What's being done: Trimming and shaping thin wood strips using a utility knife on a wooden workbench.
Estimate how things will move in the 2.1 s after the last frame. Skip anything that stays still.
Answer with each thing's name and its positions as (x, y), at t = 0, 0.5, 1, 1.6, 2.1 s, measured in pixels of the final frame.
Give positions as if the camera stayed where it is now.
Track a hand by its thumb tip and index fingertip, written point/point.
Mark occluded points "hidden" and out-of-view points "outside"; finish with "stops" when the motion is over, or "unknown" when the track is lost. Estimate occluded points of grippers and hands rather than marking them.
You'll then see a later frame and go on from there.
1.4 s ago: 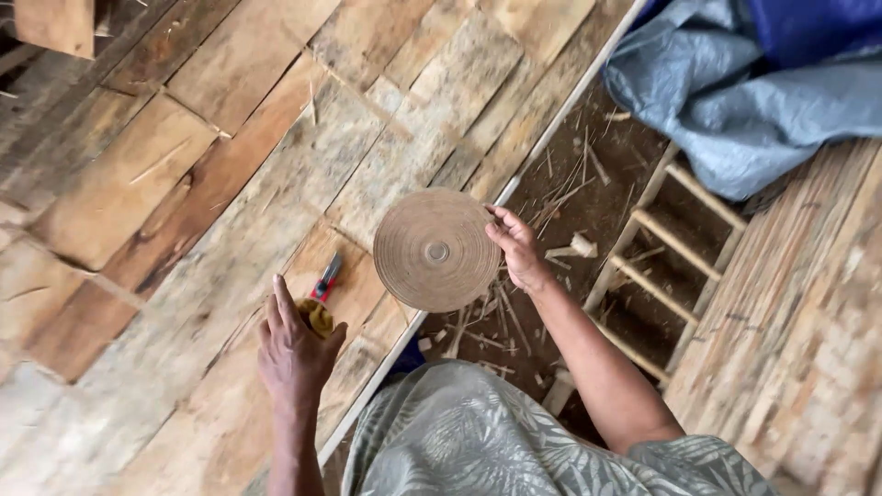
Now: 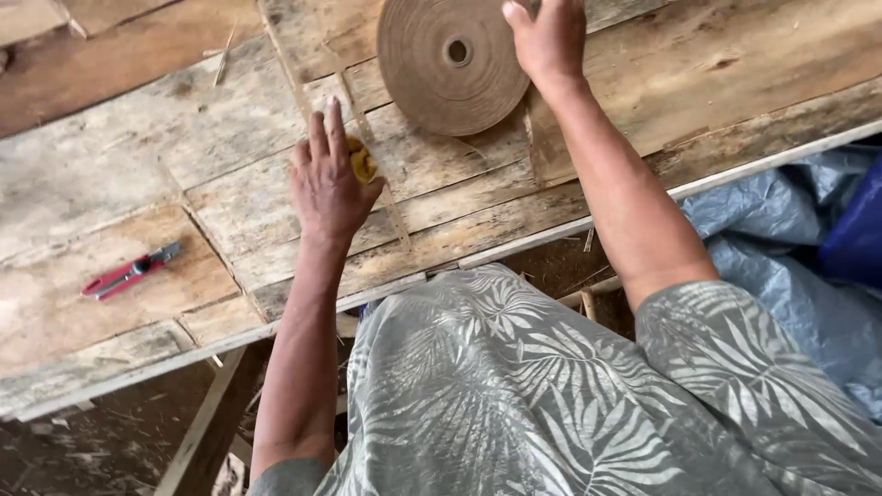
large brown paper tape roll: hidden (437, 66) (437, 66) (444, 64) (627, 100)
small plastic cup with yellow sponge: (357, 160) (337, 160) stops
left hand: (384, 180)/(332, 100) (381, 161)/(301, 107) (467, 200)/(466, 162) (394, 104)/(373, 101) (543, 129)/(538, 99)

